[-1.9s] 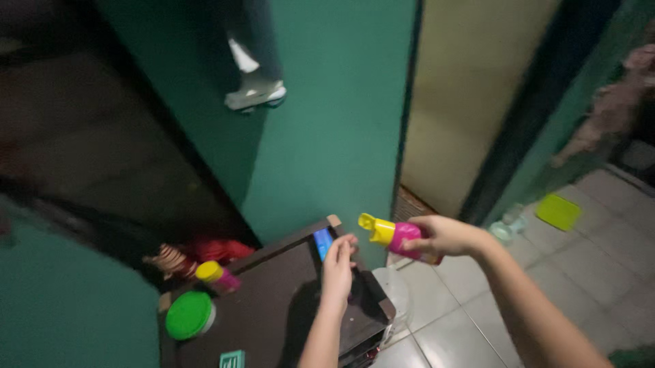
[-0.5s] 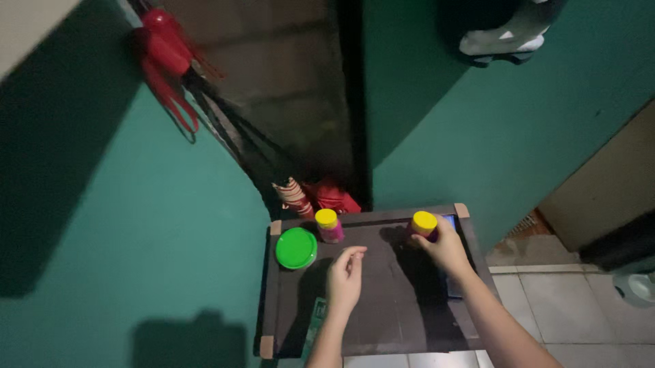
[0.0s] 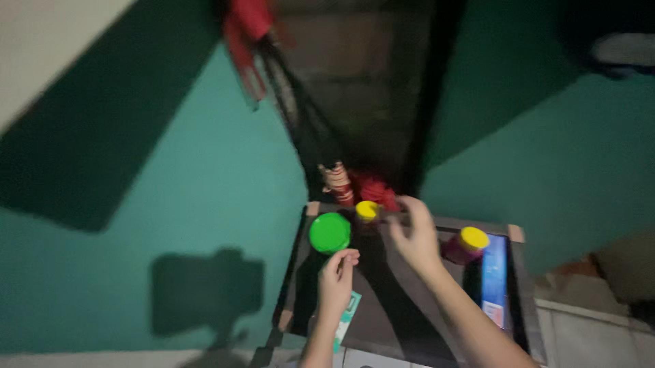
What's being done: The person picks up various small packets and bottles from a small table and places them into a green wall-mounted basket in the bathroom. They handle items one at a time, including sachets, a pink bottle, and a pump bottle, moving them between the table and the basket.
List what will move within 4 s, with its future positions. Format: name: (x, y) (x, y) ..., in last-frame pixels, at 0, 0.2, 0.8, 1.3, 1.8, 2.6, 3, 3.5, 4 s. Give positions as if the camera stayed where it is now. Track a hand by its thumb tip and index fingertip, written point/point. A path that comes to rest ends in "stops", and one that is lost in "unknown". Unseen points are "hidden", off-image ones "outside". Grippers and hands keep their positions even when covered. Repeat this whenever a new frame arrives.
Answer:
smaller pink bottle with yellow cap: (367, 217) (368, 218) outside outside outside outside outside outside outside
left hand: (350, 257)/(355, 253) (341, 260)/(347, 257) (325, 314)/(323, 295) outside outside outside outside outside outside
right hand: (396, 222)/(405, 200) (365, 223)/(373, 191) (322, 293)/(318, 264) outside outside outside outside outside outside

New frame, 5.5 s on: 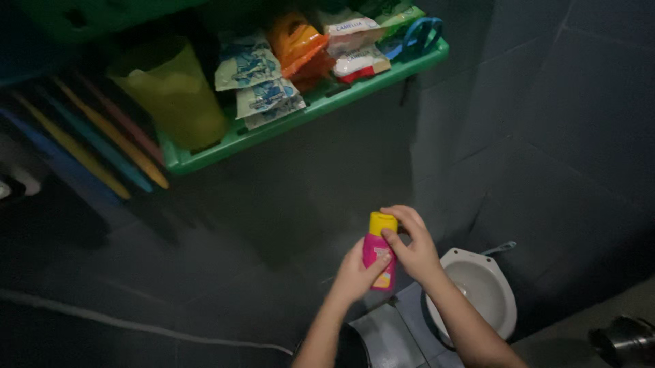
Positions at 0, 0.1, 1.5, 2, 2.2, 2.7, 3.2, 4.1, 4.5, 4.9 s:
smaller pink bottle with yellow cap: (381, 250) (381, 254) (515, 8) outside outside hidden hidden outside hidden hidden
white refill pouch: hidden hidden outside outside outside outside (320, 209) (308, 206) (292, 206) (281, 200)
left hand: (388, 257)/(380, 242) (388, 256)/(383, 244) (315, 160)/(298, 127) outside outside unknown
right hand: (386, 231)/(385, 213) (382, 231)/(382, 214) (494, 41)/outside outside outside unknown

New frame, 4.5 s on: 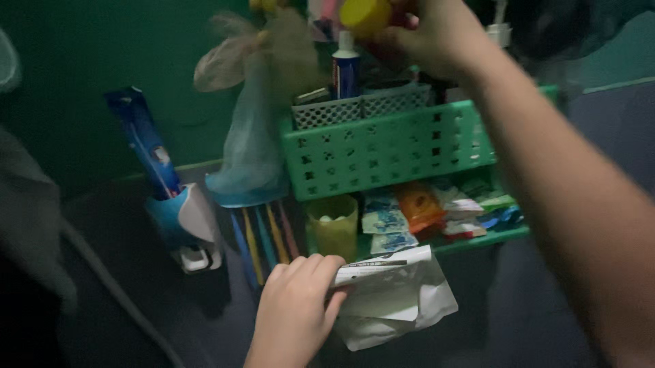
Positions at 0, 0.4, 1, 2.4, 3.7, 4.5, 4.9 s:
smaller pink bottle with yellow cap: (381, 20) (364, 48) (375, 69) (357, 80) hidden hidden hidden
white refill pouch: (394, 296) (385, 292) (407, 273) (468, 297) hidden hidden hidden
dark pump bottle with white label: (499, 57) (499, 57) (499, 57) (605, 66) hidden hidden hidden
left hand: (344, 296)/(339, 267) (337, 295)/(333, 267) (361, 270)/(357, 242) (422, 290)/(417, 257) unknown
right hand: (379, 26)/outside (350, 32)/(337, 11) (408, 45)/(379, 27) outside unknown

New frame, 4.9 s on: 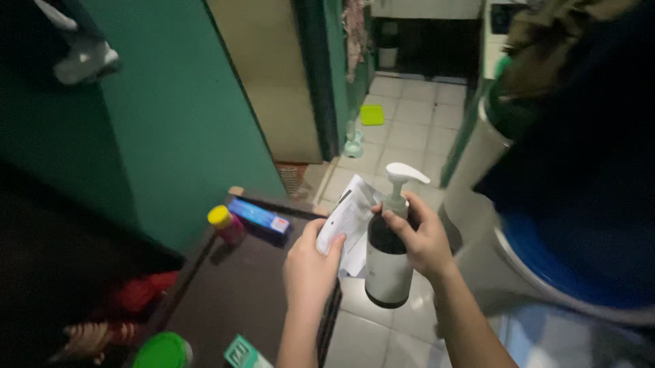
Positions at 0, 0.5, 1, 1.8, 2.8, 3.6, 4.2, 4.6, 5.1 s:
white refill pouch: (349, 225) (324, 168) (299, 139) (259, 146) (242, 155) stops
dark pump bottle with white label: (390, 258) (357, 178) (323, 145) (277, 124) (267, 124) (265, 127) (265, 121) (265, 126) (263, 126)
white pump head with tube: (397, 194) (344, 131) (306, 120) (268, 113) (253, 119) (251, 122) (251, 114) (250, 109) (245, 104)
left hand: (341, 235)/(325, 223) (325, 177)/(310, 171) (303, 146)/(287, 149) (260, 153)/(239, 160) (264, 105)/(244, 113) (261, 114)/(240, 116) (252, 123)/(239, 119) (275, 123)/(253, 130) (272, 119)/(246, 127)
right hand: (388, 214)/(384, 202) (344, 144)/(337, 142) (311, 129)/(303, 122) (276, 118)/(264, 107) (270, 134)/(254, 116) (271, 142)/(253, 120) (268, 120)/(248, 102) (256, 110)/(246, 102) (252, 102)/(245, 98)

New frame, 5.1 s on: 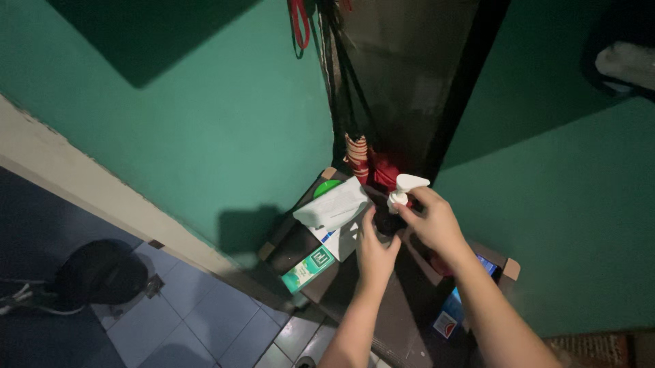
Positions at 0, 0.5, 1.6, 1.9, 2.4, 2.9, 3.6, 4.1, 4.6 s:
white pump head with tube: (400, 195) (410, 184) (434, 171) (431, 169) (411, 168) (412, 167) (414, 169) (425, 171) (433, 165)
right hand: (398, 206)/(404, 193) (407, 197)/(412, 179) (433, 178)/(438, 167) (429, 179)/(436, 166) (412, 180)/(417, 164) (410, 179)/(411, 163) (413, 179)/(419, 162) (424, 181)/(426, 159) (435, 175)/(434, 156)

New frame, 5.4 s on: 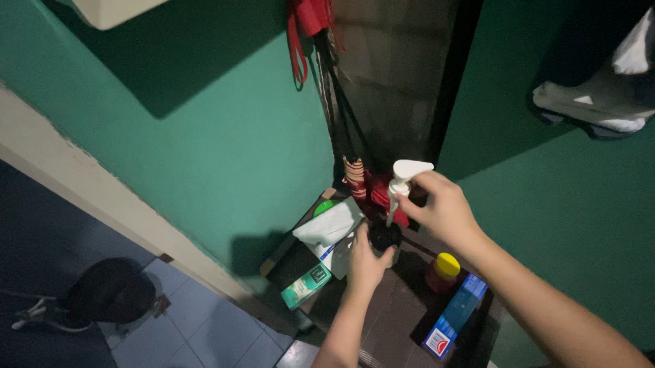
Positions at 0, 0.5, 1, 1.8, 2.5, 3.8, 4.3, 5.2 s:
white pump head with tube: (399, 187) (388, 191) (421, 186) (457, 199) (464, 203) (443, 297) (456, 300) (471, 308)
left hand: (392, 248)/(365, 221) (390, 252)/(365, 225) (393, 250)/(367, 224) (391, 248)/(364, 224) (394, 253)/(364, 221) (454, 306)/(446, 302) (467, 310)/(451, 294) (473, 324)/(451, 294)
right hand: (398, 199)/(401, 179) (389, 202)/(391, 184) (419, 195)/(427, 179) (464, 200)/(464, 192) (475, 202)/(475, 196) (461, 316)/(446, 322) (470, 322)/(474, 313) (474, 332)/(481, 306)

